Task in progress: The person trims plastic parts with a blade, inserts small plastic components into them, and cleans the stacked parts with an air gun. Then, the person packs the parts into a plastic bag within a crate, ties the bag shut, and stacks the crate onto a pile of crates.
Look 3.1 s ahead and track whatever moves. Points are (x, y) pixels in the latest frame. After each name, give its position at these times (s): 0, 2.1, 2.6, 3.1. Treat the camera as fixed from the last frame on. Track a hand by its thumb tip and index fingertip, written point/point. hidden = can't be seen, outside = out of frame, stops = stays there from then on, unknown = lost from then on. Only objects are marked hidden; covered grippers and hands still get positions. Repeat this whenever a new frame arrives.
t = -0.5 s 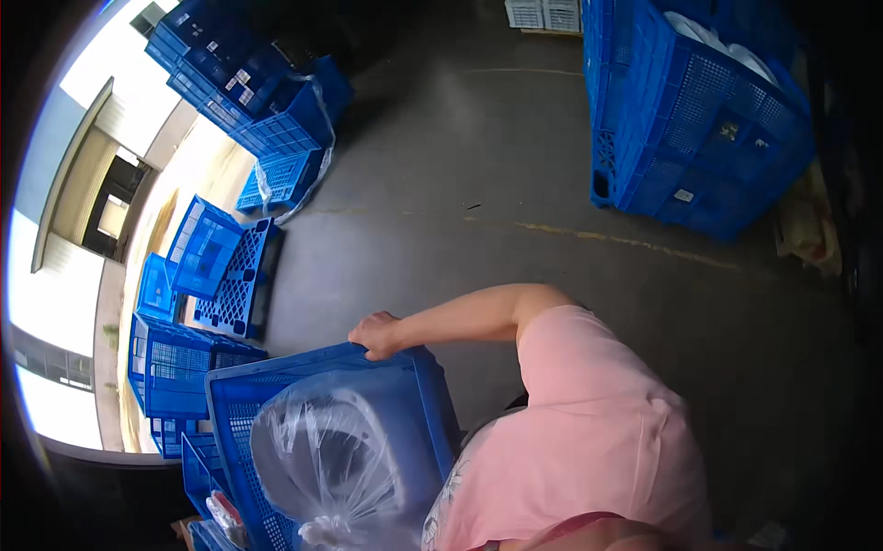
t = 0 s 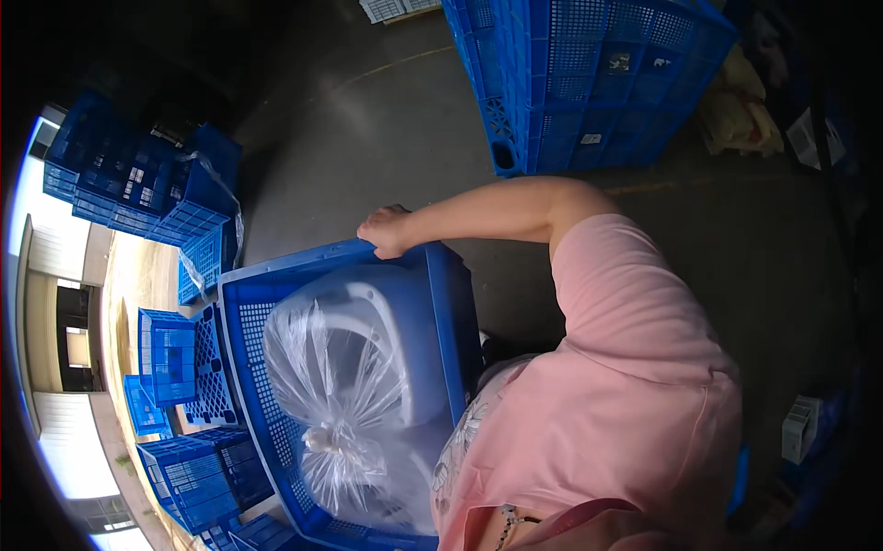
blue plastic crate with bagged parts: (352, 397) outside outside outside
left hand: outside/(405, 547) (289, 180)/(289, 146) (348, 76)/(342, 67) (344, 47)/(348, 35)

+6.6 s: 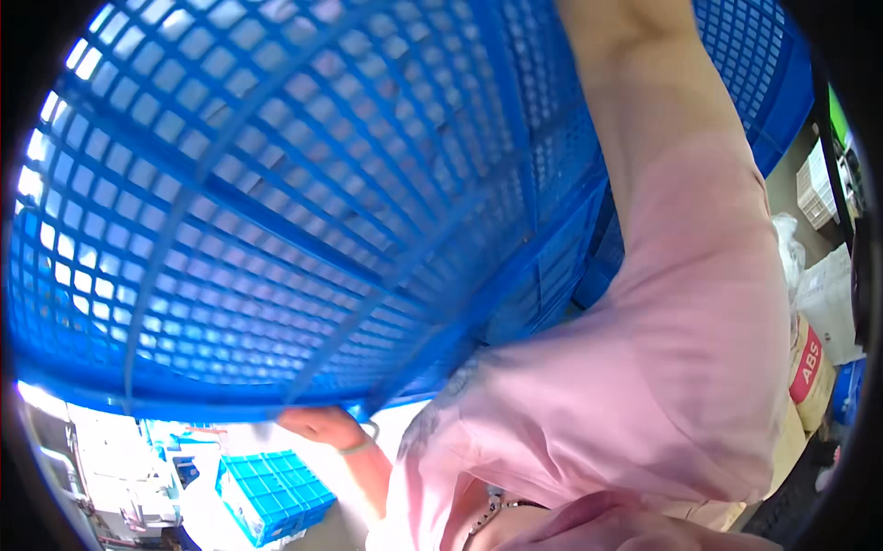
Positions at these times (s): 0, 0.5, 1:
blue plastic crate with bagged parts: (310, 207) (347, 285) (288, 229)
left hand: (285, 395)/(271, 390) (325, 371)/(327, 368) (386, 407)/(338, 381)

